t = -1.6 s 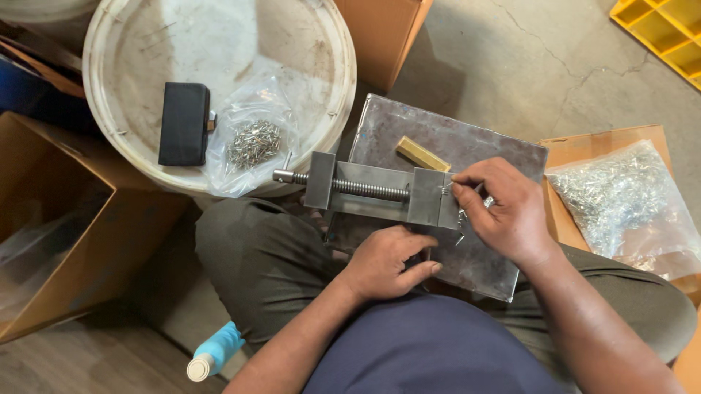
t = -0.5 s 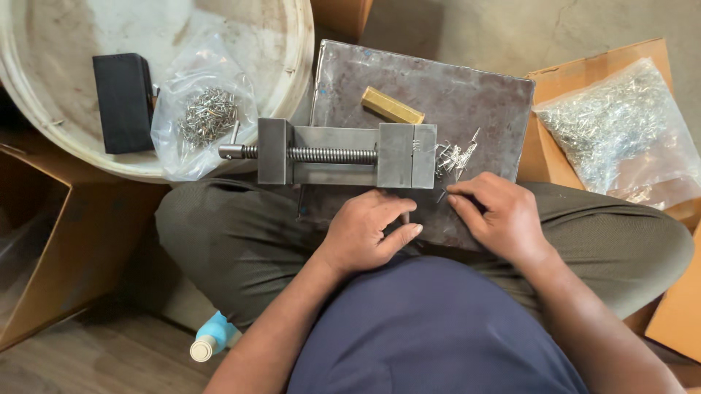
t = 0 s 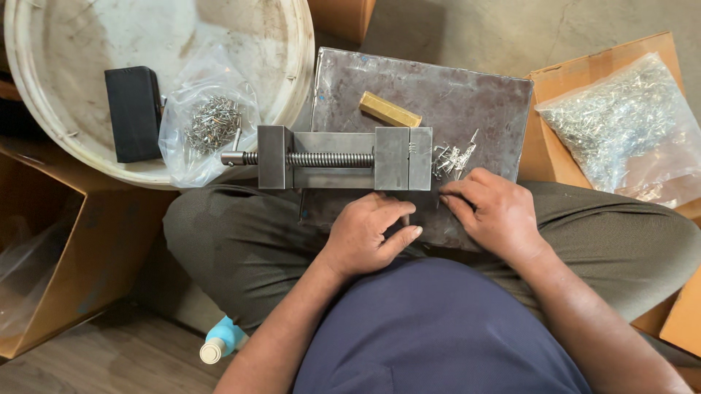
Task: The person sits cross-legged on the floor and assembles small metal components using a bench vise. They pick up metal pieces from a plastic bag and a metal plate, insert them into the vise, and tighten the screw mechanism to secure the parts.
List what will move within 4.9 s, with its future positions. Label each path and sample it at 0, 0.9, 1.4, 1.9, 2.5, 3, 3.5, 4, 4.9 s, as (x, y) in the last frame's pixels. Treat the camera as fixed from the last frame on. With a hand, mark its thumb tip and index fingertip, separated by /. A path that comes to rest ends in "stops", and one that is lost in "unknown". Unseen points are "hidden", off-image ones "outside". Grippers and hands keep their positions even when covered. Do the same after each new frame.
small bent metal pin: (439, 196) (429, 211) (420, 221) (410, 140) hidden hidden hidden hidden hidden
small bent metal pin: hidden hidden hidden hidden hidden (458, 176) (449, 168) (454, 191) (433, 215)
left hand: (416, 232)/(412, 211) (424, 234)/(413, 210) (421, 233)/(417, 219) (418, 236)/(415, 212) (417, 233)/(414, 211) (418, 232)/(414, 210) (417, 235)/(412, 213) (427, 227)/(422, 200) (428, 220)/(421, 222)
right hand: (445, 199)/(446, 192) (439, 206)/(440, 201) (435, 220)/(437, 213) (430, 142)/(430, 134) (475, 148)/(475, 138) (458, 188)/(464, 178) (454, 172)/(456, 165) (465, 192)/(460, 190) (448, 211)/(438, 206)

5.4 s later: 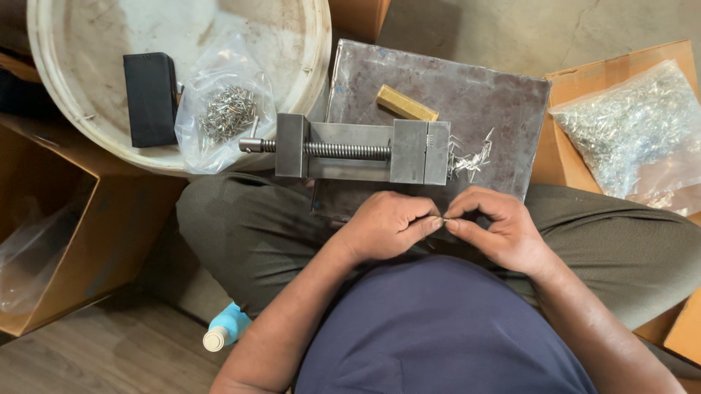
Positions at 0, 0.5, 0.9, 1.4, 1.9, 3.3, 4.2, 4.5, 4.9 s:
small bent metal pin: (444, 220) (444, 140) (439, 141) hidden hidden hidden hidden hidden hidden
small bent metal pin: hidden hidden hidden hidden hidden hidden (471, 168) (464, 183) (445, 205)
left hand: (439, 224)/(431, 224) (439, 224)/(438, 221) (439, 223)/(439, 218) (437, 217)/(438, 210) (437, 218)/(436, 207) (437, 221)/(432, 204) (440, 225)/(432, 207) (443, 224)/(437, 203) (444, 215)/(441, 209)
right hand: (454, 227)/(453, 220) (459, 143)/(460, 133) (447, 141)/(449, 134) (467, 190)/(467, 178) (449, 218)/(451, 209) (494, 130)/(495, 121) (477, 172)/(481, 165) (473, 189)/(475, 178) (452, 210)/(453, 200)

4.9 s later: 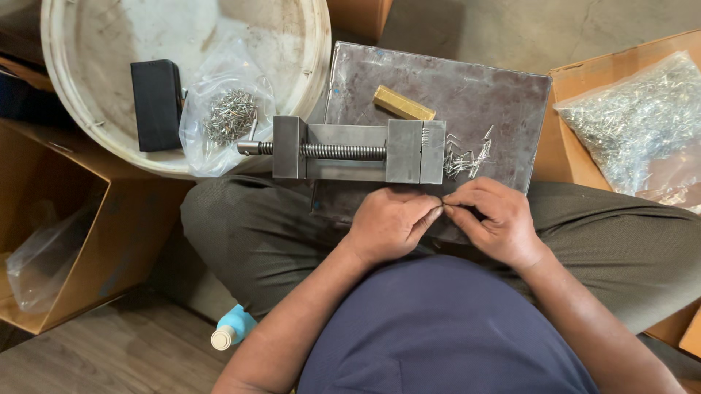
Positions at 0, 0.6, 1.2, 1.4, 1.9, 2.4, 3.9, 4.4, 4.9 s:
small bent metal pin: (442, 204) (445, 202) (452, 214) (451, 212) (449, 210) (450, 211) (442, 138) stops
small bent metal pin: hidden (441, 201) (449, 214) (447, 213) (445, 210) (441, 207) (443, 199) stops
right hand: (450, 208)/(450, 198) (454, 208)/(453, 201) (467, 211)/(460, 206) (470, 214)/(464, 212) (461, 214)/(459, 213) (460, 213)/(461, 206) (454, 141)/(455, 135) (451, 138)/(454, 133) (448, 142)/(449, 133)

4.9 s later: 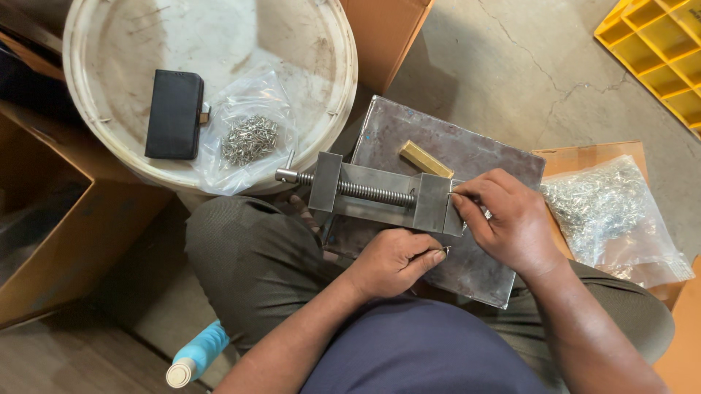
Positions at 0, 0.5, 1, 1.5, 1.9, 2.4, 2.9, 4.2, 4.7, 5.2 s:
small bent metal pin: (447, 250) (448, 250) (446, 253) (458, 196) (453, 195) hidden hidden hidden hidden hidden
small bent metal pin: hidden hidden hidden hidden hidden hidden (464, 220) (441, 261) (442, 261) (455, 206)
left hand: (441, 256)/(440, 254) (441, 259)/(441, 254) (442, 262)/(443, 255) (444, 267)/(443, 249) (443, 268)/(442, 252) (443, 267)/(442, 252) (438, 266)/(436, 255) (446, 275)/(438, 268) (443, 273)/(434, 270) (444, 277)/(442, 258)
right hand: (459, 199)/(461, 191) (469, 224)/(471, 212) (452, 259)/(453, 248) (471, 196)/(475, 190) (463, 200)/(464, 191) (482, 202)/(484, 193) (471, 227)/(472, 217) (443, 264)/(446, 259) (443, 268)/(446, 261) (465, 210)/(469, 203)

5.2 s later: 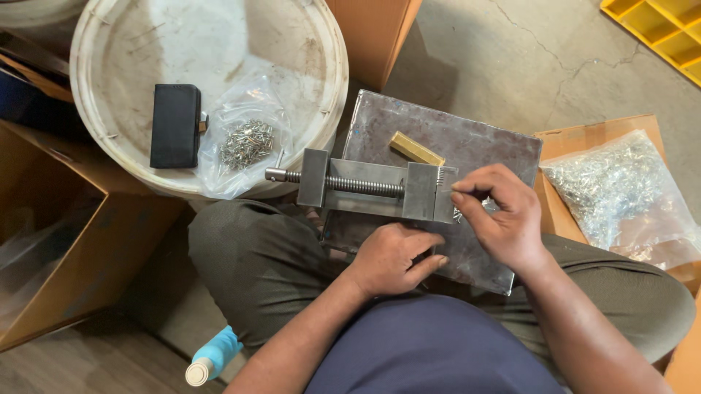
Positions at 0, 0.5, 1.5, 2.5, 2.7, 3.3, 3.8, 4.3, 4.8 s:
small bent metal pin: hidden hidden (459, 215) (447, 226) (446, 245) (440, 249) (447, 190) (443, 185) hidden
right hand: (459, 195)/(462, 187) (447, 193)/(447, 182) (467, 216)/(469, 210) (453, 233)/(455, 227) (456, 248)/(453, 246) (449, 256)/(450, 246) (460, 192)/(462, 184) (451, 189)/(454, 180) (455, 192)/(457, 177)

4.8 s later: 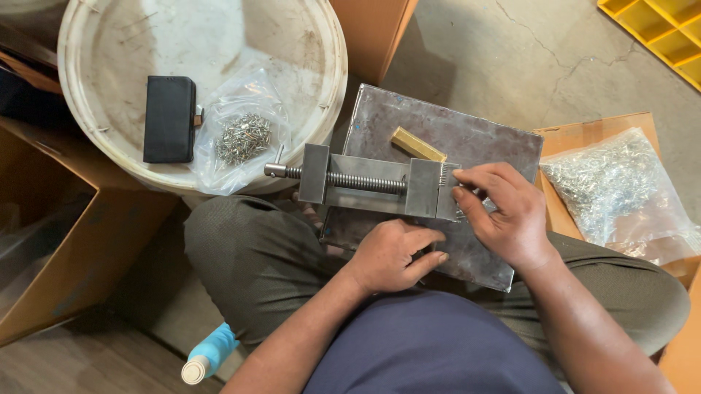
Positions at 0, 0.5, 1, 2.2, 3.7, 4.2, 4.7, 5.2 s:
small bent metal pin: hidden (467, 217) (449, 243) (447, 190) hidden hidden hidden hidden
small bent metal pin: hidden hidden hidden hidden hidden (456, 217) (449, 238) (444, 249)
left hand: (443, 258)/(442, 241) (440, 254)/(437, 239) (442, 254)/(443, 233) (444, 261)/(444, 242) (440, 257)/(436, 247) (442, 258)/(436, 247) (446, 257)/(436, 240) (445, 256)/(432, 254)
right hand: (459, 190)/(461, 174) (473, 225)/(476, 217) (457, 245)/(452, 245) (457, 194)/(459, 186) (458, 236)/(459, 226) (462, 224)/(463, 215) (458, 234)/(463, 229) (454, 253)/(452, 246)

